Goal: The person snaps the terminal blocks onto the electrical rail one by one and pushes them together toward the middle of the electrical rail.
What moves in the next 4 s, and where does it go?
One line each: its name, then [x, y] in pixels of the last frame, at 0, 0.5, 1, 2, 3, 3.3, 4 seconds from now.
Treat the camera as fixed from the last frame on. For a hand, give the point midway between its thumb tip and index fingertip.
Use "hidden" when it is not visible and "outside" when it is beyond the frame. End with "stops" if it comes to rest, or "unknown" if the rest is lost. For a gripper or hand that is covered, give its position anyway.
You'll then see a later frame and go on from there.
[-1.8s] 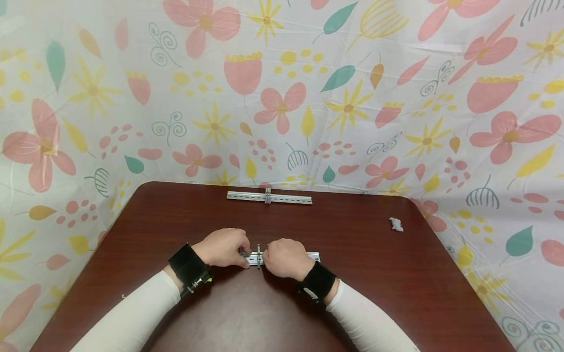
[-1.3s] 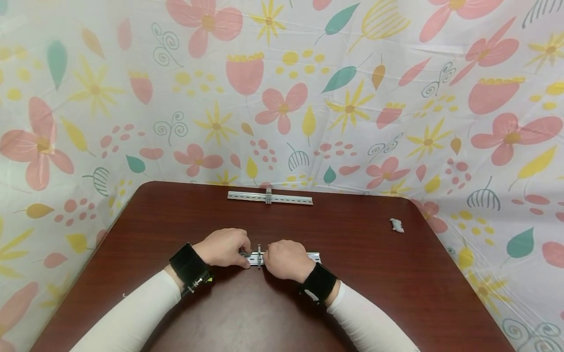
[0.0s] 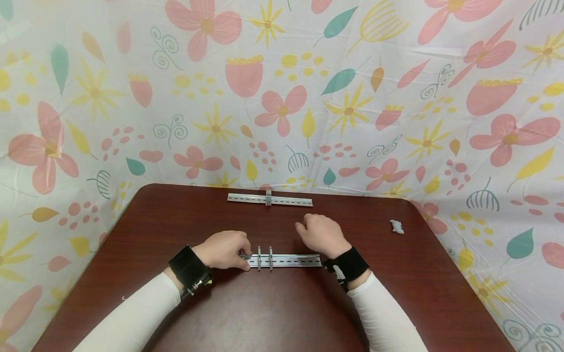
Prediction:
right hand: [311, 231] [341, 217] [367, 213] [396, 218] [401, 225] [401, 226] [403, 230]

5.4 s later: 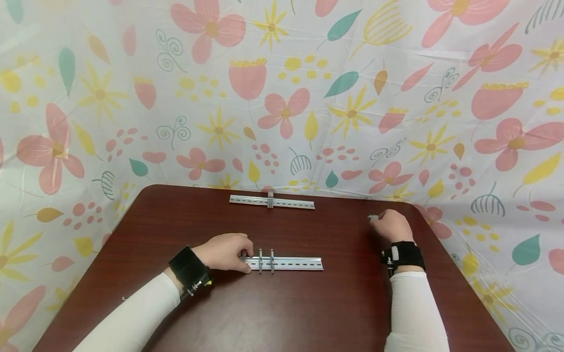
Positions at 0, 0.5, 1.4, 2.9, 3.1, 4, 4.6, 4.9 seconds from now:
gray terminal block: [374, 219] [343, 209] [299, 213] [268, 239] [268, 239] [274, 240] [285, 241] [284, 246]
left hand: [258, 266] [260, 263] [264, 228] [270, 243] [270, 243] [270, 245] [262, 261] [260, 264]
right hand: [387, 225] [353, 209] [307, 215] [275, 242] [275, 243] [288, 247] [297, 246] [295, 251]

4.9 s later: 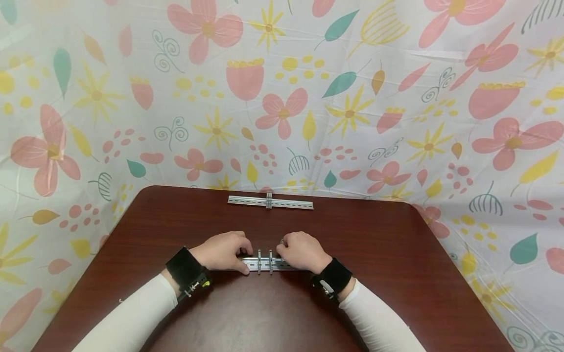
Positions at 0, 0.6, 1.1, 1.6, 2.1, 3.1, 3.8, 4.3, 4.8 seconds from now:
gray terminal block: [283, 246] [282, 251] [281, 252] [280, 252] [279, 254] [281, 258] [279, 258] [271, 258] [268, 259]
right hand: [293, 251] [292, 255] [291, 259] [291, 259] [290, 262] [292, 255] [291, 261] [283, 261] [279, 262]

